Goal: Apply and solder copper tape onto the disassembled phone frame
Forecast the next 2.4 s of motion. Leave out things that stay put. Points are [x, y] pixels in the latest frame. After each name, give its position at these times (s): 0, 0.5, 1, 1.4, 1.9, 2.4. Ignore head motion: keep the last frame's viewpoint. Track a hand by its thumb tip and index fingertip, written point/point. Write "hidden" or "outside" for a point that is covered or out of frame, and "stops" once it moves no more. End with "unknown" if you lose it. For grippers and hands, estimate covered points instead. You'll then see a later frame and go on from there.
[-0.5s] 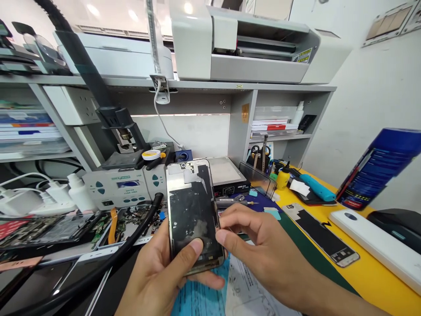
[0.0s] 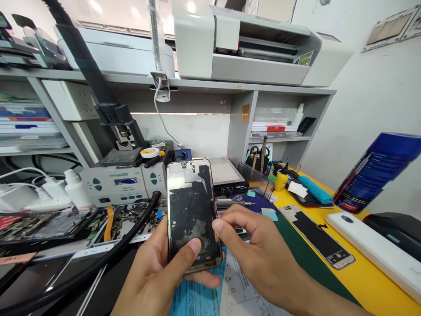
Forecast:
left hand: [209, 238]/[201, 208] [208, 235]/[205, 214] [206, 236]/[208, 218] [205, 236]/[206, 215] [205, 236]/[206, 218] [206, 236]/[207, 220]
right hand: [218, 221]/[218, 241] [219, 227]/[219, 243] [222, 225]/[221, 245] [223, 229]/[220, 246] [224, 242]/[217, 242] [221, 236]/[218, 242]

